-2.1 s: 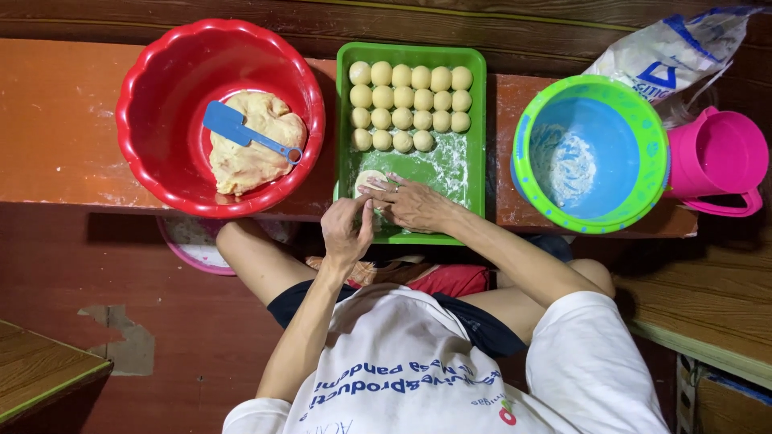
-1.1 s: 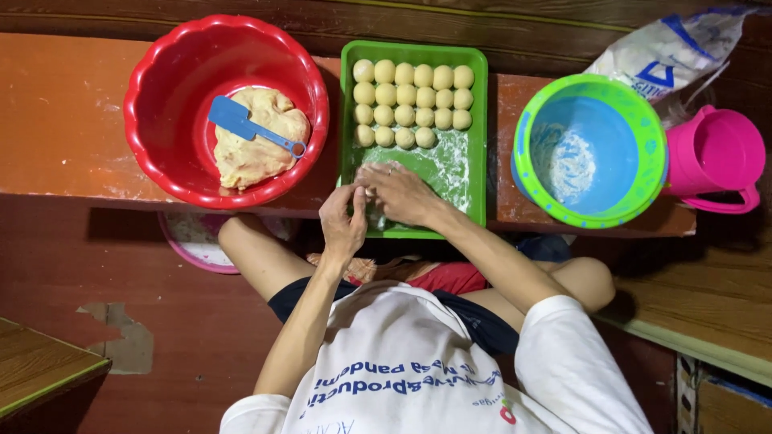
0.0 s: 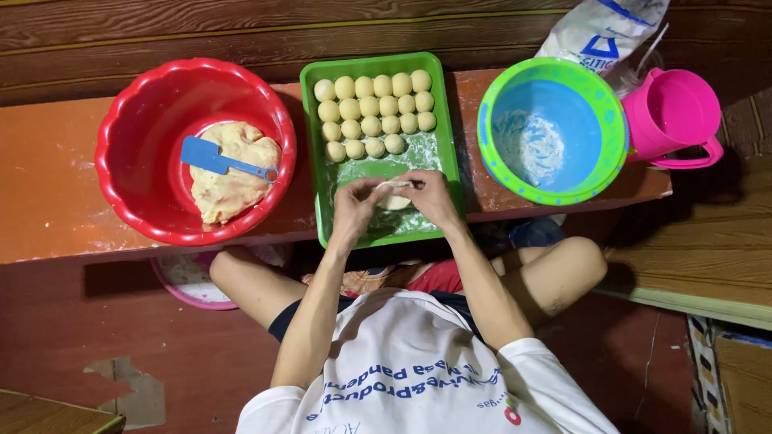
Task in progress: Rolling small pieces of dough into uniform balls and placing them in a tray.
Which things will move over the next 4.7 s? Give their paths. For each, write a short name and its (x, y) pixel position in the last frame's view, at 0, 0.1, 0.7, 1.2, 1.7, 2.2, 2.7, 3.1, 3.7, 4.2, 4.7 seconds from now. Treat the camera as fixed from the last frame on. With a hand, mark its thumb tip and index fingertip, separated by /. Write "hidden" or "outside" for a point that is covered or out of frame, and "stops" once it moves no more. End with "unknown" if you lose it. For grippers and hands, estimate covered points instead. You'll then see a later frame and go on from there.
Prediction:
left hand: (388, 189)/(383, 183) (380, 186)/(377, 181) (389, 194)/(388, 190) (382, 189)/(383, 188) (386, 192)/(383, 188) (390, 195)/(384, 188) (387, 190)/(384, 189) (389, 192)/(386, 191) (384, 188)/(386, 192) stops

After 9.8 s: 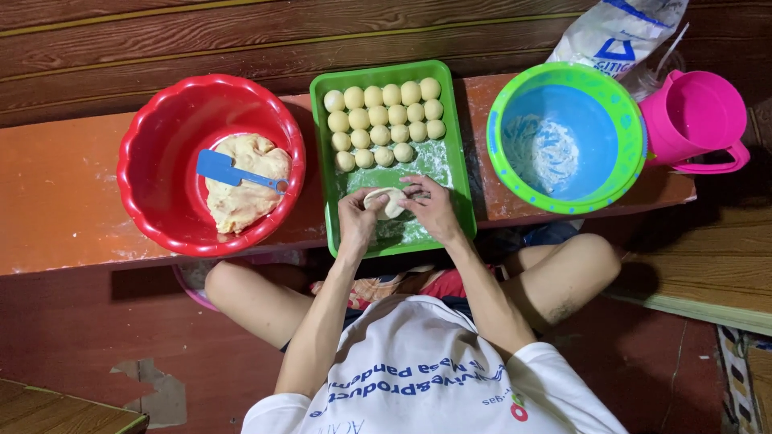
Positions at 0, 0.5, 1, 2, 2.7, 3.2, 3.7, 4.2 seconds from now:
left hand: (389, 196)/(387, 195) (400, 201)/(396, 198) (398, 202)/(395, 201) (396, 197)/(397, 201) (395, 202)/(399, 199) (398, 202)/(400, 208) (392, 195)/(395, 203) (397, 202)/(398, 201)

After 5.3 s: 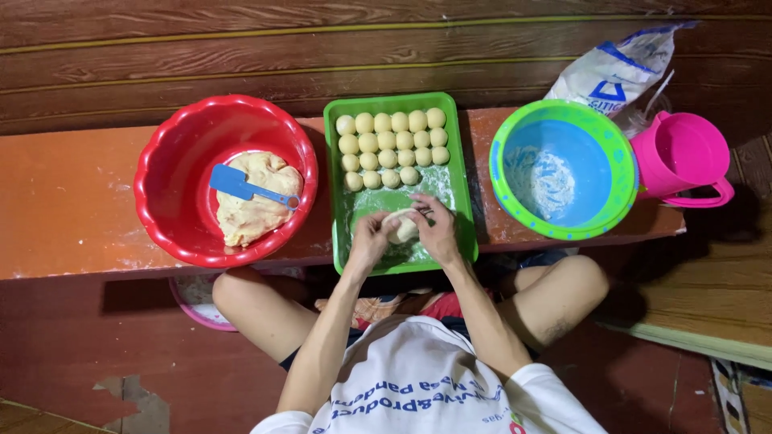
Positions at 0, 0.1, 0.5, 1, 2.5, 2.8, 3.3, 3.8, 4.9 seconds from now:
left hand: (402, 221)/(403, 223) (401, 218)/(402, 220) (398, 217)/(402, 219) (399, 218)/(399, 216) (406, 224)/(403, 211) (403, 216)/(400, 209) (407, 212)/(410, 220) (399, 220)/(404, 217) (394, 208)/(396, 205)

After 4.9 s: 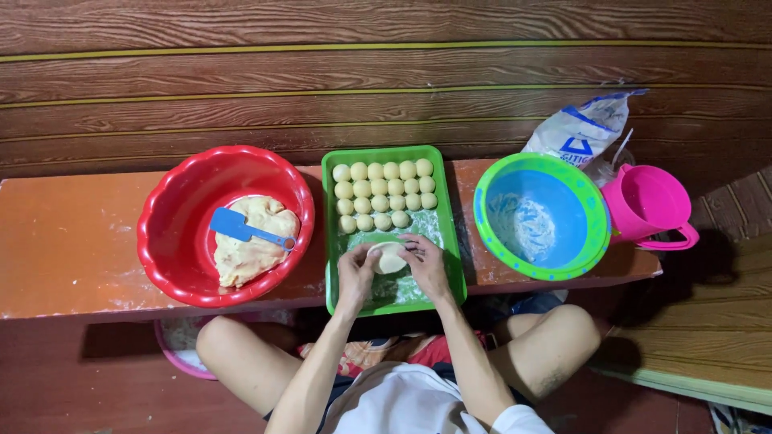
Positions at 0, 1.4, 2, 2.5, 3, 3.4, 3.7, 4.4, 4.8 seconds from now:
flattened dough disc: (388, 257) (397, 268) (393, 264) (387, 264) (392, 264) (390, 262) (383, 262) (396, 263) (399, 269)
left hand: (383, 250)/(385, 248) (391, 258)/(395, 260) (385, 258)/(386, 254) (383, 265)/(386, 258) (386, 258)/(388, 258) (382, 257)/(383, 254) (376, 260)/(375, 252) (388, 261)/(394, 260) (391, 271)/(395, 267)

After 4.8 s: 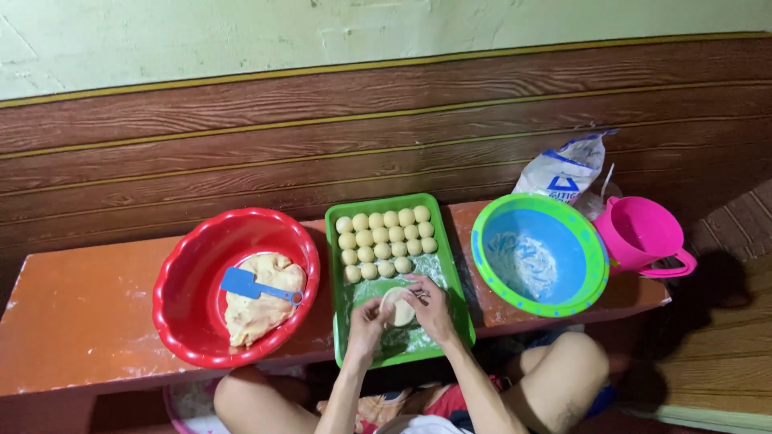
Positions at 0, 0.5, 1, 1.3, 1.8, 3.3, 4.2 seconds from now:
flattened dough disc: (399, 306) (390, 311) (399, 312) (400, 316) (393, 311) (384, 299) (387, 303)
left hand: (392, 309)/(396, 305) (389, 306)/(394, 304) (393, 308)/(395, 303) (390, 305)/(389, 311) (387, 307)/(386, 308) (376, 293)/(374, 288) (381, 292)/(382, 293)
right hand: (403, 298)/(404, 278) (400, 307)/(400, 286) (395, 306)/(397, 277) (398, 302)/(400, 279) (393, 304)/(397, 280) (386, 289)/(389, 290) (389, 294)/(394, 271)

